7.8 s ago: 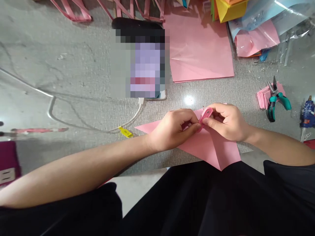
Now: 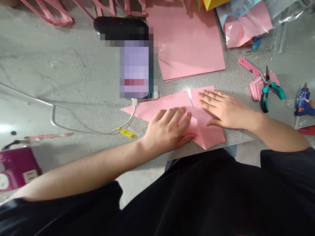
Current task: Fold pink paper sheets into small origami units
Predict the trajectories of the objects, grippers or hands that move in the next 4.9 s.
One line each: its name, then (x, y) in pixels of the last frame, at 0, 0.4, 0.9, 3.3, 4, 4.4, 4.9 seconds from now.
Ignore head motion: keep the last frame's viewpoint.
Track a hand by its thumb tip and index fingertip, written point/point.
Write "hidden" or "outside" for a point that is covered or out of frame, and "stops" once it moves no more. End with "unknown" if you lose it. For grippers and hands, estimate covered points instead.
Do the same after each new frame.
pink paper sheet: (194, 118) (196, 115) (189, 110) (219, 173) (200, 125) stops
left hand: (196, 132)/(190, 115) (195, 134)/(196, 122) (195, 133)/(197, 125) (193, 157)/(181, 153) (184, 122)/(189, 108) (193, 125)/(192, 110) (195, 125)/(194, 112)
right hand: (204, 124)/(195, 102) (206, 122)/(196, 102) (208, 121)/(194, 104) (222, 146)/(229, 137) (210, 94)/(205, 80) (207, 98)/(195, 92) (205, 100)/(193, 92)

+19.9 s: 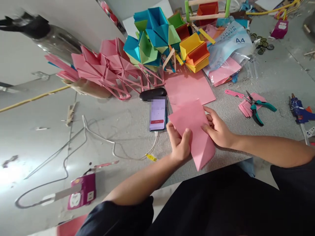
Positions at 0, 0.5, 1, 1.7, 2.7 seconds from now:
pink paper sheet: (195, 130) (202, 132) (199, 140) (196, 144) (197, 133)
left hand: (187, 128)/(179, 121) (192, 132)/(187, 143) (187, 127)/(196, 126) (184, 126)/(194, 127) (188, 128)/(180, 117)
right hand: (198, 125)/(198, 107) (205, 124)/(203, 107) (198, 129)/(196, 110) (196, 137)/(197, 108) (193, 132)/(197, 119)

